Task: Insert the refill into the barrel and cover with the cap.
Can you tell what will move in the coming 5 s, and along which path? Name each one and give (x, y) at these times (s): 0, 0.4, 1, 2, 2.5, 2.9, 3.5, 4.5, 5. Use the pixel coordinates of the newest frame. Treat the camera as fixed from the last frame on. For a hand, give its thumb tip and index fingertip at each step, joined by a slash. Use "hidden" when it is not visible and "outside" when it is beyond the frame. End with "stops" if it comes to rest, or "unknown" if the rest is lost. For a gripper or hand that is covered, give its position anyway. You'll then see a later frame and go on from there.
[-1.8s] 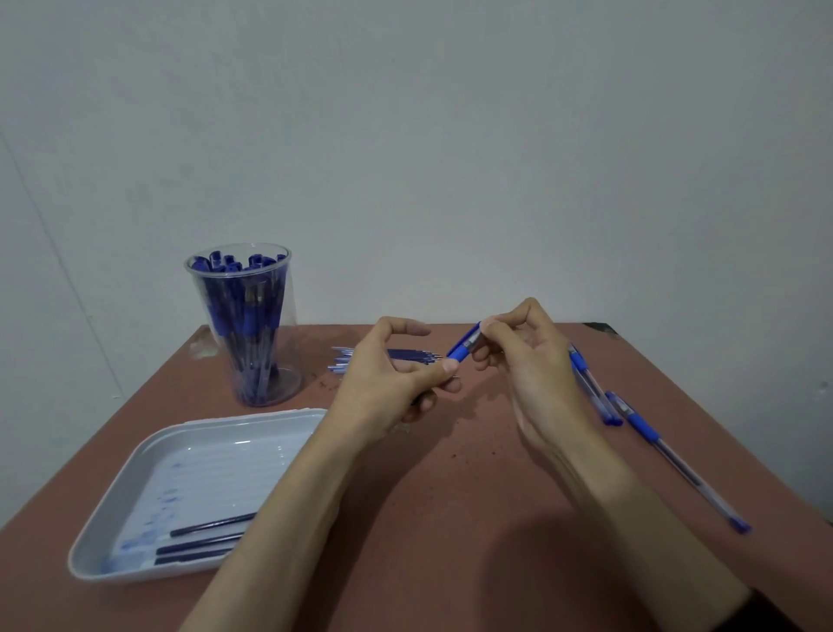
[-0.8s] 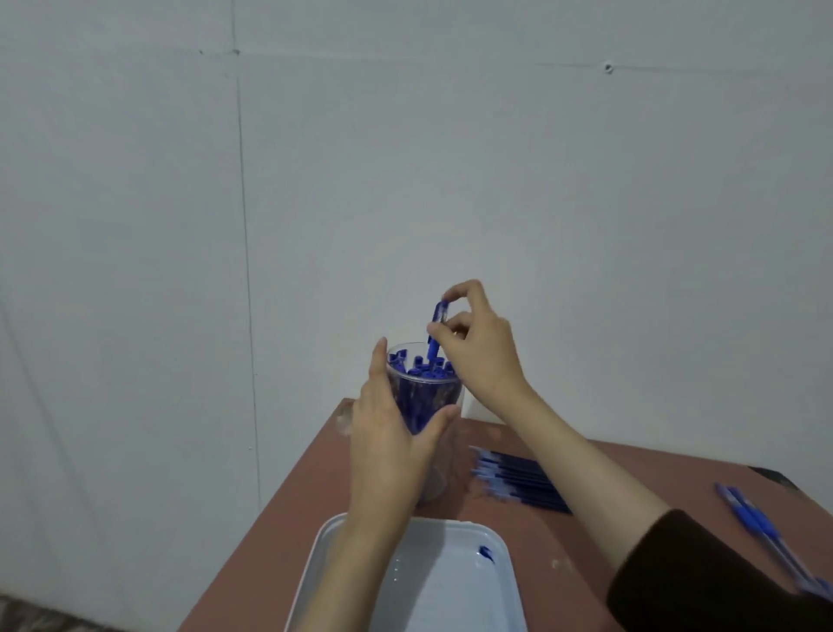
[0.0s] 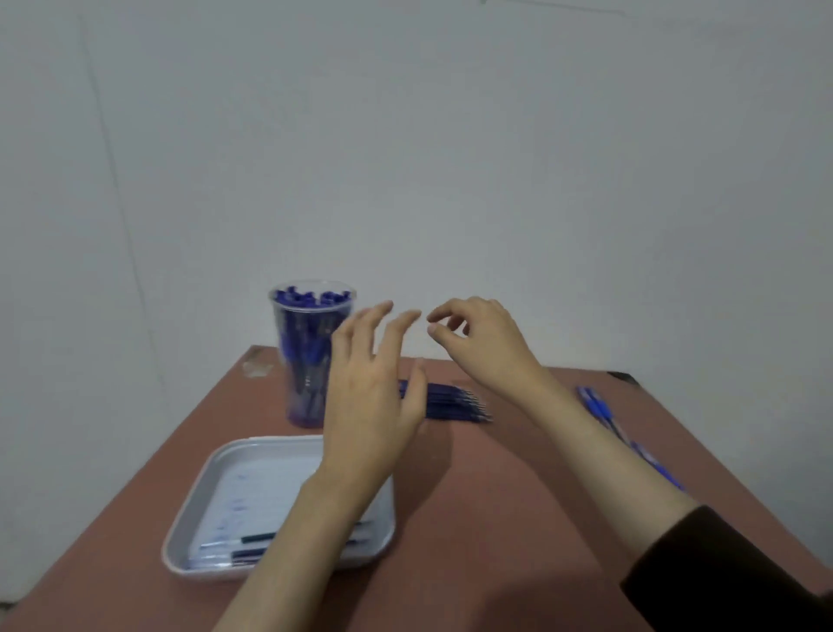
blue gel pen: (656, 465) (656, 465) (604, 390) (533, 416) (518, 441) (508, 436) (512, 431) (522, 423) (514, 431)
clear pen cap with blue clip: (649, 458) (649, 458) (536, 365) (487, 495) stops
silver pen tip cone: hidden hidden hidden (485, 379) (472, 367) (453, 367) (458, 368) (463, 378) (470, 461)
left hand: (413, 360)/(408, 312) (525, 419)/(534, 393) (494, 392)/(503, 363) (487, 471)/(483, 469) (475, 374)/(495, 368) (482, 371)/(464, 361) (463, 372)/(459, 347) (478, 383)/(485, 382) (463, 390)/(460, 370)
right hand: (429, 320)/(422, 319) (649, 430)/(643, 432) (564, 377)/(541, 372) (496, 395)/(493, 391) (487, 388)/(467, 408) (466, 388)/(450, 400) (471, 391)/(464, 402) (479, 396)/(474, 402) (470, 408)/(467, 408)

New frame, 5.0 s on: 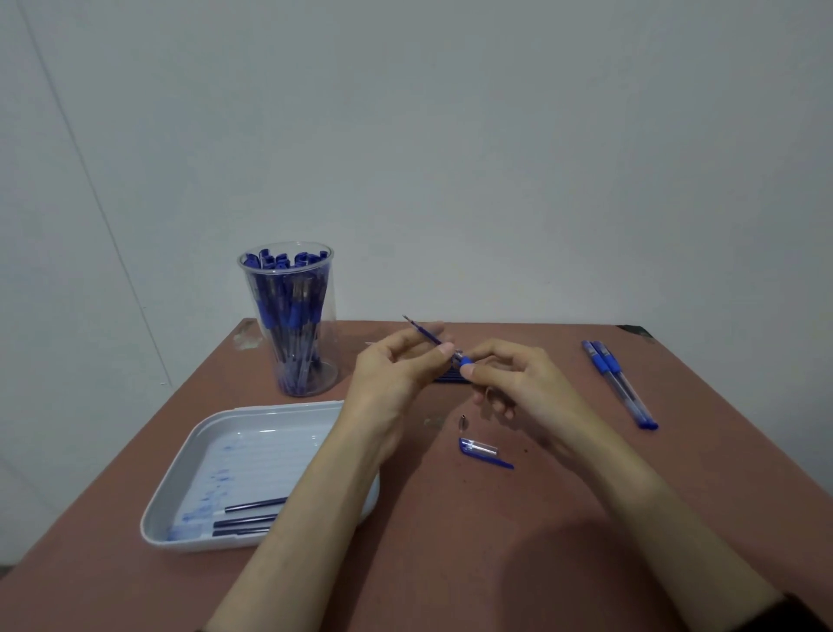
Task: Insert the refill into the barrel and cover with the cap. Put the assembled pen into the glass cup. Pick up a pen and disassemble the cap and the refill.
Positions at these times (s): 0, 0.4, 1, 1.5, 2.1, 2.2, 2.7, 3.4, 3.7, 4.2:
blue gel pen: (497, 387) (512, 378) (531, 364) (468, 391) (435, 413) (447, 404) (511, 378) (506, 381) stops
blue ink refill: (436, 341) (420, 294) (448, 356) hidden hidden hidden hidden hidden hidden hidden
blue ink refill: (262, 503) (262, 503) (262, 503) (262, 503) (308, 465) (299, 425) (421, 322) (399, 320) (406, 322) (408, 326)
left hand: (450, 349)/(448, 328) (411, 279)/(412, 246) (425, 355)/(448, 349) (357, 414)/(368, 408) (293, 468)/(313, 466) (313, 419)/(326, 422) (432, 328)/(415, 301) (414, 318)/(409, 310) (420, 322)/(416, 316) (419, 324)/(416, 316)
right hand: (460, 367)/(456, 368) (470, 358)/(466, 354) (500, 342)/(495, 342) (428, 385)/(423, 386) (400, 410)/(390, 409) (410, 396)/(405, 398) (477, 360)/(468, 356) (465, 368)/(458, 370) (463, 369)/(454, 367) (461, 369)/(451, 367)

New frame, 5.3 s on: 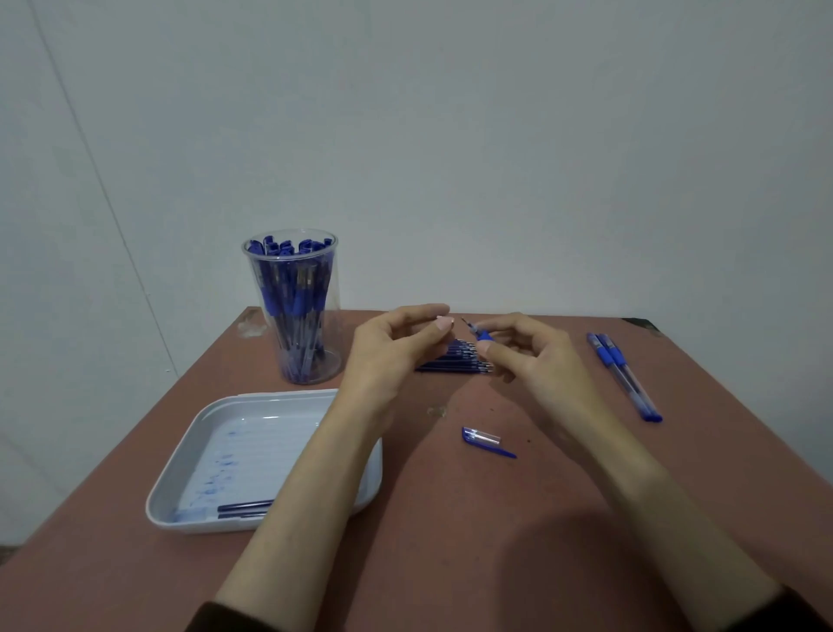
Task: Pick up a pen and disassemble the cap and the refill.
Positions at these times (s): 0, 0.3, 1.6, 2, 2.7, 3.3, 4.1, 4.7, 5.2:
blue gel pen: (509, 357) (508, 365) (468, 380) (454, 382) (452, 385) (464, 396) (453, 367) (467, 380) (471, 366)
clear pen cap with blue clip: (485, 440) (485, 440) (485, 440) (485, 440) (485, 440) (485, 440) (521, 339) (514, 326) (507, 332)
silver pen tip cone: (445, 318) (444, 318) (478, 304) (492, 316) (493, 319) (491, 314) (489, 308) hidden hidden
left hand: (449, 324)/(452, 311) (447, 323)/(449, 316) (478, 321)/(502, 327) (492, 332)/(504, 345) (495, 334)/(501, 352) (499, 345)/(500, 356) (472, 341)/(481, 341) (494, 357)/(502, 350) (486, 357)/(469, 320)
right hand: (475, 344)/(471, 333) (472, 350)/(466, 338) (502, 300)/(478, 295) (488, 310)/(478, 314) (486, 310)/(470, 318) (484, 315)/(474, 336) (515, 316)/(516, 313) (522, 304)/(535, 309) (508, 314)/(530, 321)

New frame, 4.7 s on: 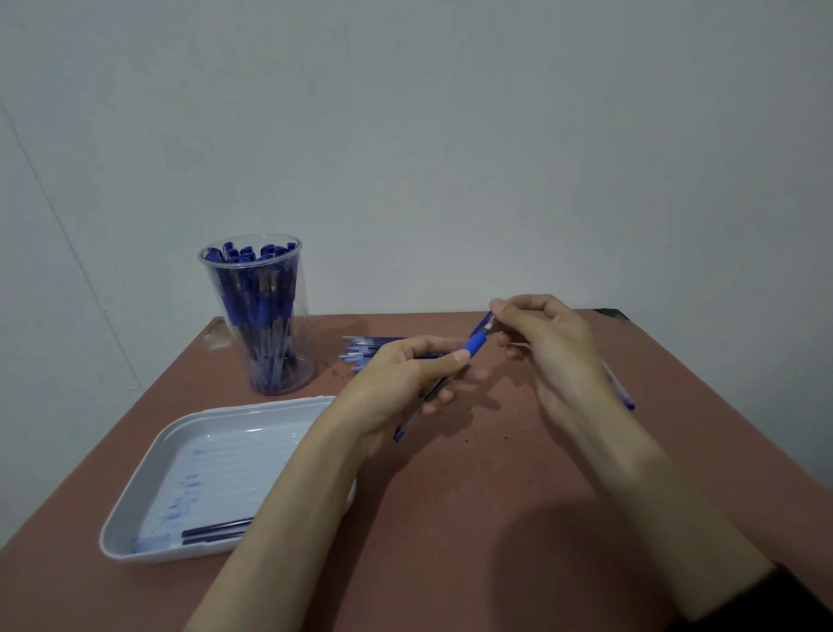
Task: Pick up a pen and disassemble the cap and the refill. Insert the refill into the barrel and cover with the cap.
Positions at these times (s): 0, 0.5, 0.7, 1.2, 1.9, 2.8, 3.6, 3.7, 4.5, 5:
blue gel pen: (441, 381) (444, 366) (440, 365) (306, 145) (262, 276) hidden hidden hidden hidden hidden
clear pen cap with blue clip: (485, 323) (478, 329) (474, 304) (339, 84) (248, 244) hidden hidden hidden hidden hidden
blue gel pen: (603, 366) (603, 366) (603, 366) (603, 366) (603, 366) (603, 366) (466, 356) (469, 358) (505, 353) (471, 390)
clear pen cap with blue clip: (578, 333) (578, 333) (578, 333) (578, 333) (578, 333) (578, 333) (416, 332) (420, 336) (470, 443) (464, 443)
silver pen tip cone: hidden hidden hidden hidden hidden hidden hidden hidden (463, 323) (432, 322)
left hand: (467, 356)/(475, 348) (458, 356)/(440, 319) (458, 342)/(439, 311) (283, 297)/(187, 234) (282, 297)/(194, 245) (446, 345)/(466, 318) (405, 331)/(416, 290) (408, 330)/(419, 309) (462, 421)/(464, 424) (436, 321)/(459, 308)
right hand: (492, 300)/(506, 304) (479, 311)/(501, 318) (467, 303)/(479, 291) (346, 90)/(372, 81) (236, 225)/(258, 250) (616, 348)/(611, 360) (432, 341)/(420, 337) (433, 345)/(425, 348) (478, 345)/(471, 338) (449, 346)/(431, 369)

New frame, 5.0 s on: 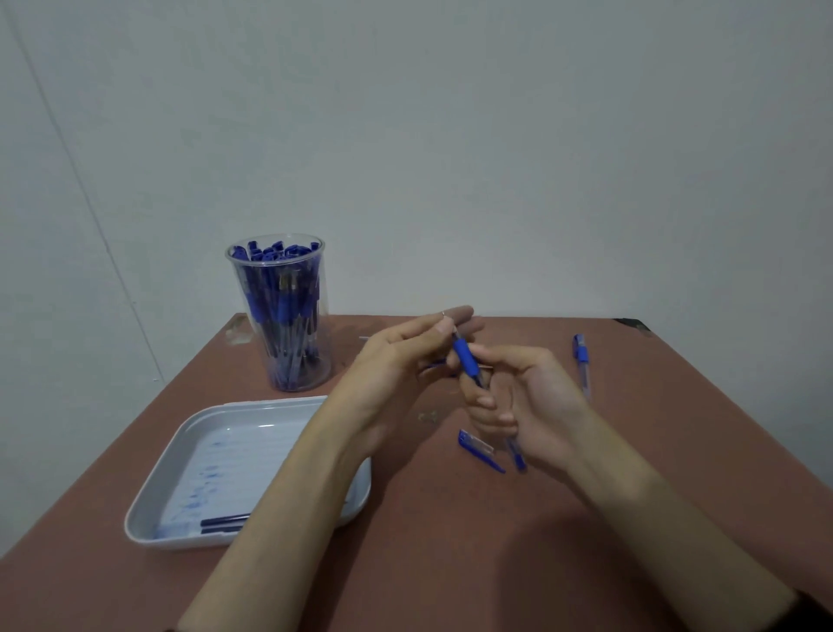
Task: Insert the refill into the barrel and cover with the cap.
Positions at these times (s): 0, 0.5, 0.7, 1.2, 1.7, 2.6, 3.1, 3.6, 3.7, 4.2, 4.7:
blue gel pen: (488, 395) (477, 386) (498, 367) (482, 386) (487, 380) (491, 388) (493, 392) (517, 363) (517, 360) (509, 365) (442, 399)
silver pen tip cone: (450, 326) (467, 307) (474, 300) (440, 322) (441, 325) (444, 327) (451, 348) (459, 369) stops
blue ink refill: hidden hidden hidden hidden hidden hidden (432, 329) (397, 277) (425, 275) (421, 343) hidden
left hand: (455, 325)/(478, 312) (450, 309)/(470, 321) (446, 313)/(476, 315) (459, 328)/(451, 300) (448, 326)/(445, 305) (453, 334)/(465, 329) (438, 334)/(435, 307) (398, 269)/(404, 244) (421, 277)/(440, 258) (405, 344)/(424, 333) (304, 484)/(316, 474)
right hand: (467, 351)/(448, 373) (453, 343)/(440, 356) (483, 324)/(463, 333) (455, 347)/(444, 365) (455, 346)/(450, 362) (464, 352)/(457, 383) (459, 358)/(450, 367) (490, 349)/(483, 351) (491, 344)/(486, 346) (484, 348)/(476, 352) (415, 386)/(407, 394)

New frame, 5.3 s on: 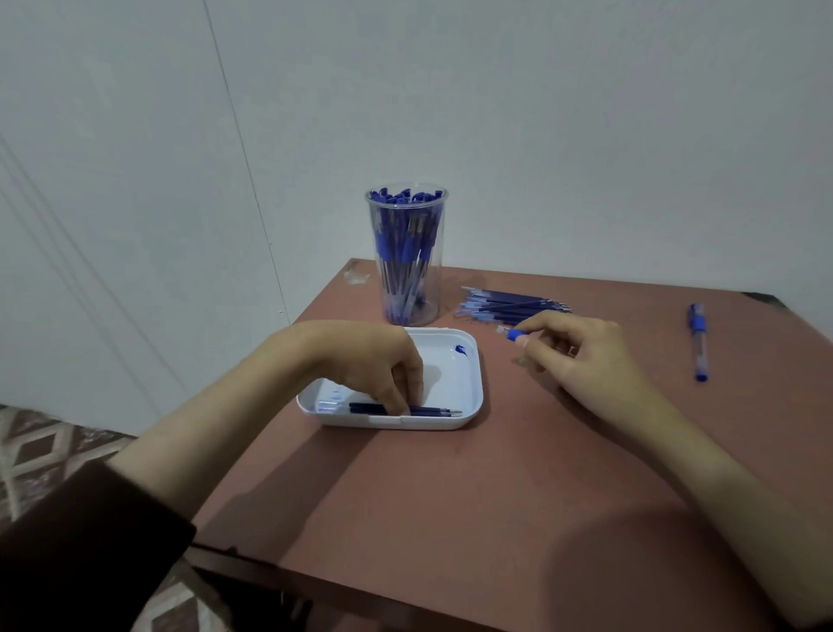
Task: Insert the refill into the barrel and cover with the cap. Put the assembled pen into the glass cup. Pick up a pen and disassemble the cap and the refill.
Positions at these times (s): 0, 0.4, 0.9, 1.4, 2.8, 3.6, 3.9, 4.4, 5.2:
blue gel pen: (544, 349) (568, 329) (616, 325) (613, 329) (607, 323) (636, 313) (634, 314) (613, 321) (607, 317)
silver pen tip cone: (566, 320) (566, 320) (566, 320) (566, 320) (566, 320) hidden hidden (535, 295) (554, 287)
blue ink refill: (394, 409) (425, 336) (532, 253) (524, 255) (565, 263) (641, 239) (634, 241) (573, 284) hidden
left hand: (405, 414)/(417, 408) (451, 332)/(449, 327) (529, 265)/(513, 235) (522, 263)/(523, 245) (561, 288)/(568, 265) (565, 317)/(569, 314) (571, 316)/(567, 313) (528, 301)/(527, 296) (559, 291)/(553, 287)
right hand: (517, 339)/(512, 342) (543, 313)/(537, 317) (593, 308)/(584, 312) (582, 314)/(573, 311) (579, 302)/(575, 295) (625, 277)/(615, 270) (621, 279)/(613, 273) (583, 307)/(578, 304) (575, 305)/(564, 296)

